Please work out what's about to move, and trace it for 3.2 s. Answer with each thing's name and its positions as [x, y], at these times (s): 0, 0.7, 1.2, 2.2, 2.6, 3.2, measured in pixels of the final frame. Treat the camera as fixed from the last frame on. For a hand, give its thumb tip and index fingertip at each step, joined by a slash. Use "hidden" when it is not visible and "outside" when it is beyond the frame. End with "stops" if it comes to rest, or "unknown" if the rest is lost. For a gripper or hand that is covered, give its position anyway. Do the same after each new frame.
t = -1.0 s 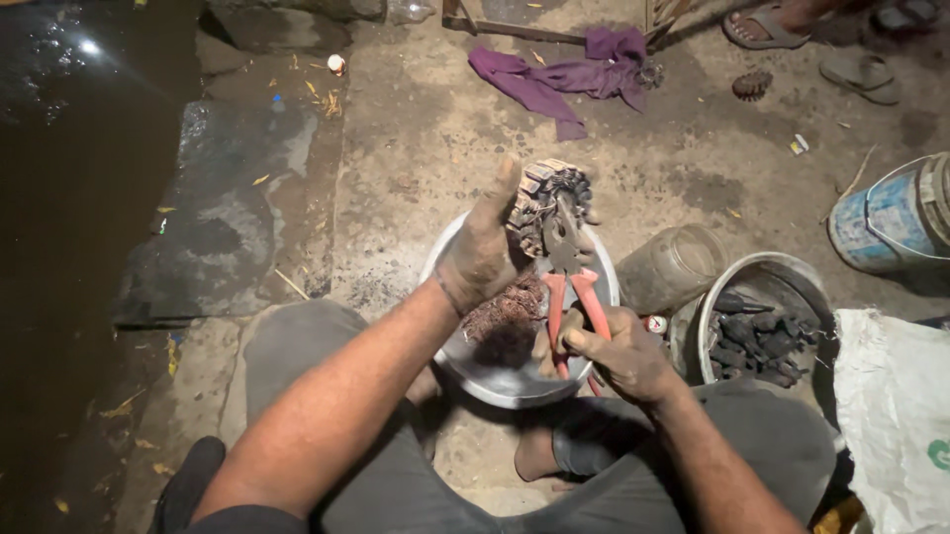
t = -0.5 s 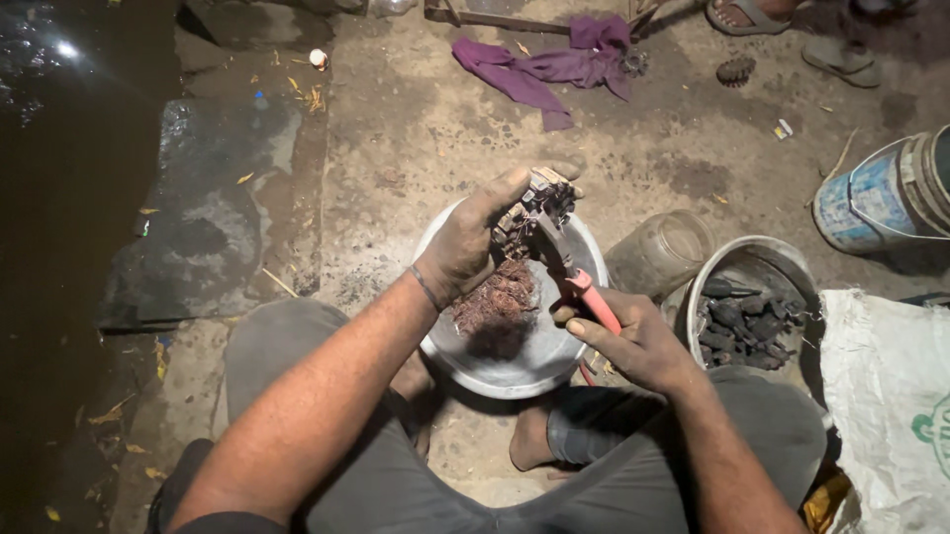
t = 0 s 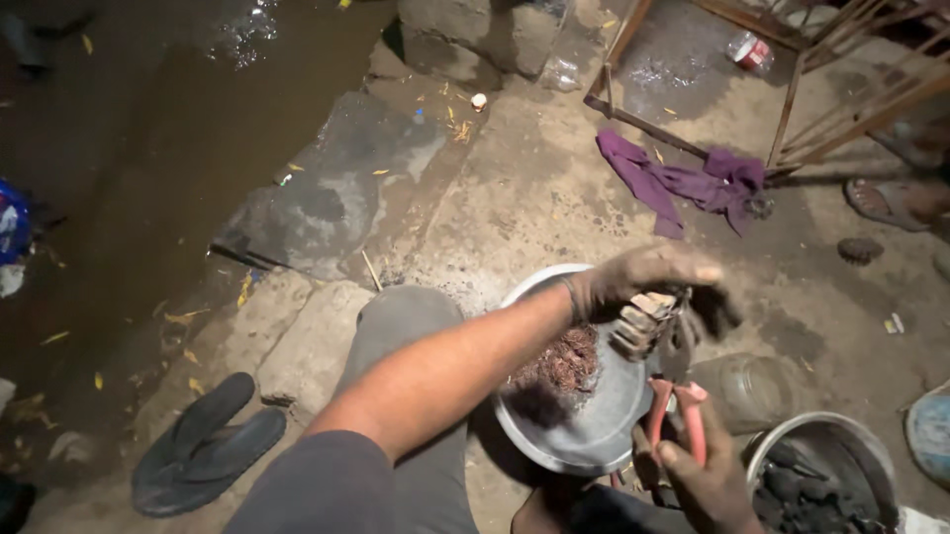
burnt motor stator core: [653, 317] [628, 268] [635, 278] [616, 303] [613, 313] [568, 334]
red-handled pliers: [675, 392] [650, 326] [673, 344] [667, 399] [567, 510] outside
left hand: [688, 262]/[707, 279] [630, 184]/[625, 232] [628, 204]/[656, 243] [624, 255]/[628, 270] [643, 285]/[633, 287] [612, 323]/[594, 325]
right hand: [669, 444]/[676, 387] [627, 354]/[657, 345] [640, 371]/[673, 351] [651, 448]/[653, 428] [567, 532]/[568, 517] [604, 425]/[609, 404]

